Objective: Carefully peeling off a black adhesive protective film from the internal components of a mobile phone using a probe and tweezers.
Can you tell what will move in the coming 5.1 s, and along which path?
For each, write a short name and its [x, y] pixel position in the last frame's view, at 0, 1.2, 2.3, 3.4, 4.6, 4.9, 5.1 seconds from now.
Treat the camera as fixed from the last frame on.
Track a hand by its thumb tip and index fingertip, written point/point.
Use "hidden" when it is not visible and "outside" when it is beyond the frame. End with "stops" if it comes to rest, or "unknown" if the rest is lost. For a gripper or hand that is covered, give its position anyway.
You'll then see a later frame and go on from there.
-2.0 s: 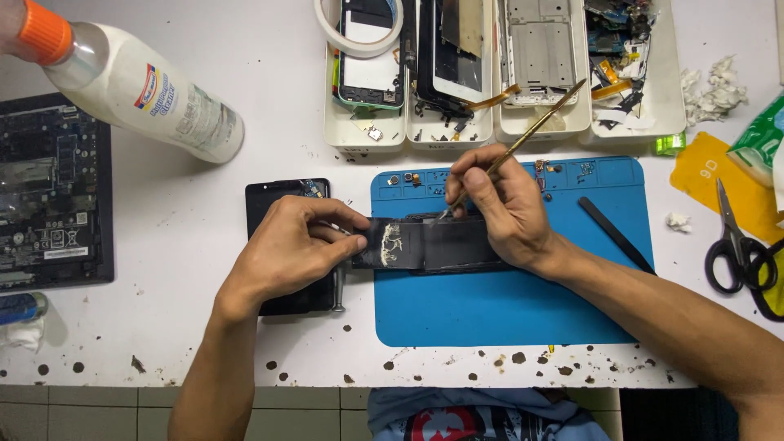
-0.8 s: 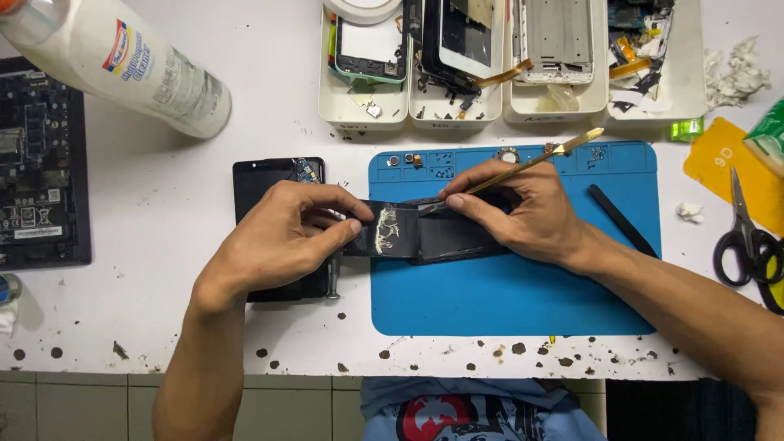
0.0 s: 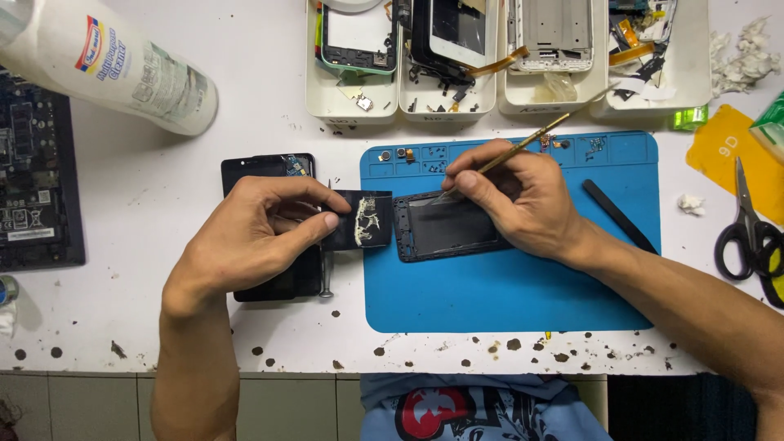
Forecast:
black adhesive film with white residue: [358, 220] [345, 263] [478, 305] [476, 282] stops
gold metal probe: [527, 142] [582, 258] [538, 292] [553, 273] [553, 245] [719, 175] [698, 179]
left hand: [328, 222]/[345, 213] [315, 290]/[323, 270] [462, 337]/[461, 299] [412, 333]/[420, 309] [445, 314]/[434, 297] [439, 304]/[434, 294] [436, 299]/[431, 290]
right hand: [455, 176]/[445, 172] [527, 267]/[532, 235] [510, 345]/[503, 282] [524, 273]/[525, 259] [541, 270]/[536, 245] [640, 214]/[605, 211] [625, 221]/[588, 230]

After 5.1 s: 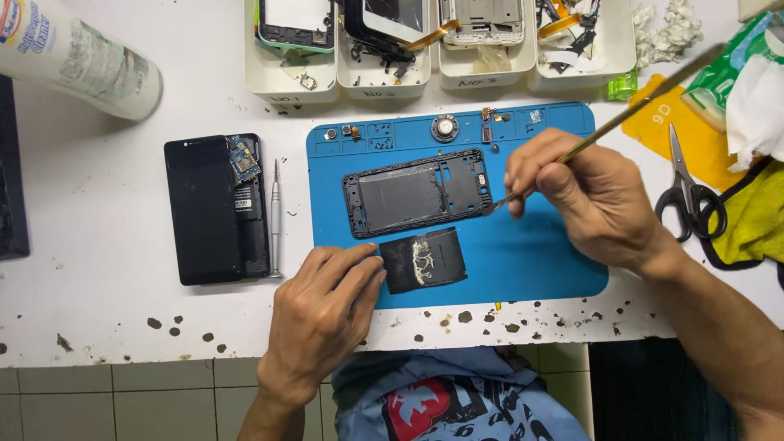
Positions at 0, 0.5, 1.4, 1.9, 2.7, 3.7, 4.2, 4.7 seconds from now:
black adhesive film with white residue: [423, 260] [416, 262] [410, 270] [410, 270] [409, 267] [457, 221] stops
black phone midframe: [418, 194] [418, 194] [415, 196] [411, 196] [339, 205] [370, 222] [369, 228] [371, 229]
gold metal probe: [606, 127] [572, 119] [502, 179] [482, 163] [466, 277] [513, 256] [553, 232] [539, 232]
left hand: [381, 271]/[375, 261] [387, 288]/[383, 266] [342, 254]/[361, 225] [395, 247]/[392, 139] [359, 242]/[282, 159] [401, 243]/[333, 182] [334, 274]/[318, 273] [408, 266]/[324, 202]
right hand: [545, 174]/[517, 189] [542, 163]/[515, 175] [483, 228]/[474, 140] [473, 218]/[457, 134] [442, 312]/[435, 234] [453, 278]/[527, 195] [557, 250]/[550, 223] [540, 242]/[543, 222]

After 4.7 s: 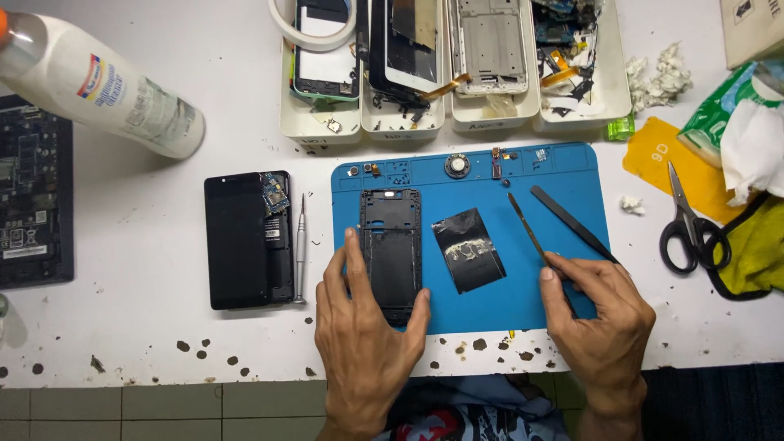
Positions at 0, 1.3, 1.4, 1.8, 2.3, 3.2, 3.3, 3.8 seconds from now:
black phone midframe: [391, 256] [343, 246] [343, 246] [351, 245] [412, 256] [398, 249] stops
gold metal probe: [548, 261] [541, 259] [540, 259] [541, 256] [543, 257] [520, 252] stops
left hand: [424, 291]/[348, 231] [306, 291]/[284, 264] [309, 292]/[285, 265] [333, 297]/[307, 271] [423, 303]/[387, 242] [431, 327]/[352, 264] [433, 320]/[357, 259] [411, 310]/[340, 255]
right hand: [549, 270]/[551, 251] [545, 271]/[547, 255] [545, 270]/[546, 255] [549, 269]/[554, 247] [547, 271]/[549, 248] [470, 284]/[513, 224] [474, 286]/[516, 225] [468, 299]/[494, 264]

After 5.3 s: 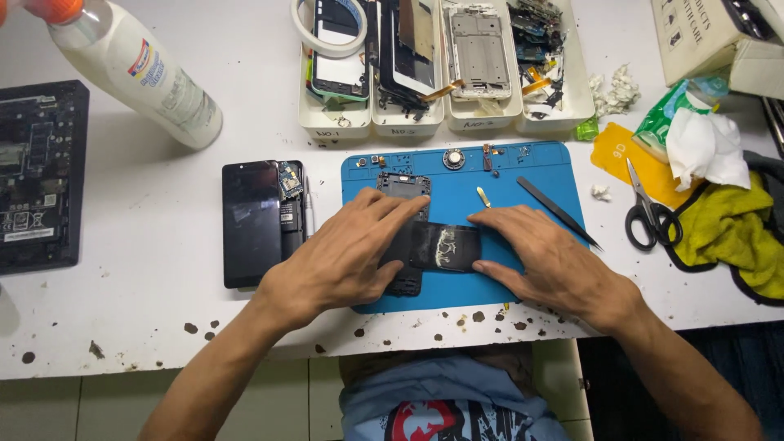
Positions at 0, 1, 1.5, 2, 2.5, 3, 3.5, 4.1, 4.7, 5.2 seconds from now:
black adhesive film with white residue: [445, 247] [470, 225] [469, 224] [469, 224] [469, 224] [469, 224] [469, 224] [469, 224] [477, 218] [477, 225]
gold metal probe: [500, 227] [500, 227] [500, 227] [500, 227] [528, 233] [522, 212] [480, 173] [457, 185] [456, 192] [451, 198]
black tweezers: [559, 212] [559, 212] [559, 212] [559, 212] [559, 212] [559, 212] [560, 208] [561, 202] [519, 162] [515, 165]
left hand: [394, 263]/[430, 196] [417, 241]/[437, 226] [416, 232]/[440, 219] [418, 200]/[417, 172] [426, 204]/[432, 178] [434, 208]/[438, 169] [466, 204]/[477, 172] [458, 206]/[460, 186] [455, 198]/[472, 186] [456, 207]/[472, 198]
right hand: [478, 264]/[469, 217] [515, 259]/[527, 211] [515, 260]/[535, 220] [522, 253]/[538, 221] [521, 256]/[545, 221] [531, 230]/[516, 197] [476, 191]/[472, 171] [555, 211]/[542, 200] [502, 176]/[500, 173] [496, 175]/[497, 172]

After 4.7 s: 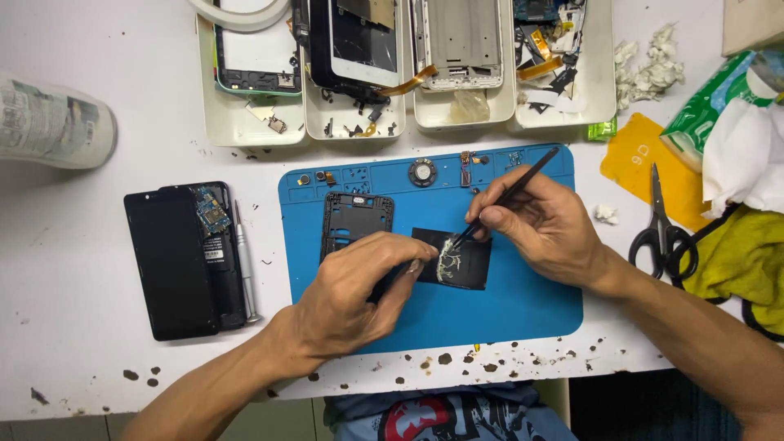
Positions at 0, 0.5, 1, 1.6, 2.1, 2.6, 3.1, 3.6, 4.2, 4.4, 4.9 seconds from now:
gold metal probe: [412, 267] [414, 287] [422, 288] [430, 287] [420, 286] [418, 275] stops
black tweezers: [505, 198] [499, 205] [498, 206] [515, 212] [489, 219] [492, 218] [492, 218] [495, 217] stops
left hand: [414, 262]/[434, 256] [417, 267]/[436, 264] [416, 269]/[439, 265] [417, 268]/[443, 264] [416, 265]/[433, 260] [423, 271]/[439, 262] [423, 269]/[439, 259] [425, 270]/[444, 260] [427, 270]/[444, 263] [424, 269]/[444, 262] [426, 271]/[426, 272]
right hand: [482, 212]/[480, 206] [474, 212]/[476, 204] [472, 213]/[475, 205] [482, 216]/[487, 207] [463, 227]/[468, 218] [462, 226]/[467, 217] [463, 226]/[468, 219] [468, 226]/[470, 219] [466, 220]/[472, 214] [470, 222]/[473, 214] [472, 230]/[477, 213]

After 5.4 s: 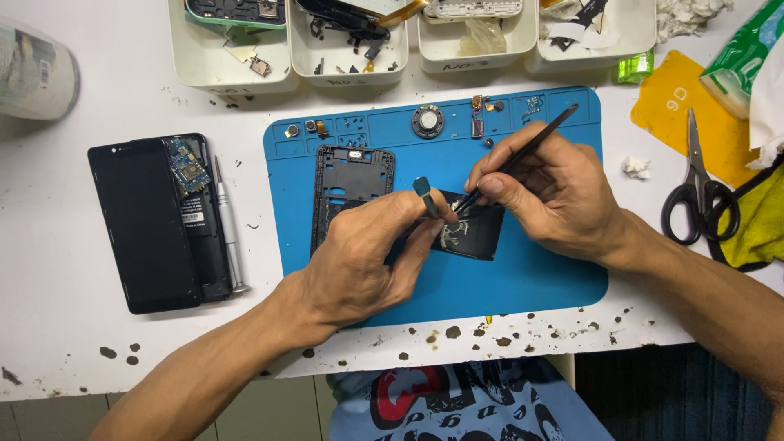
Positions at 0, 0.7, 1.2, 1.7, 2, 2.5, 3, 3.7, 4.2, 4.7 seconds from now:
left hand: [438, 222]/[431, 226] [435, 220]/[428, 229] [433, 221]/[438, 222] [436, 223]/[441, 219] [434, 221]/[432, 228] [435, 220]/[433, 226] [436, 221]/[438, 222] [436, 220]/[432, 225] [433, 219]/[434, 220] [438, 221]/[445, 214]

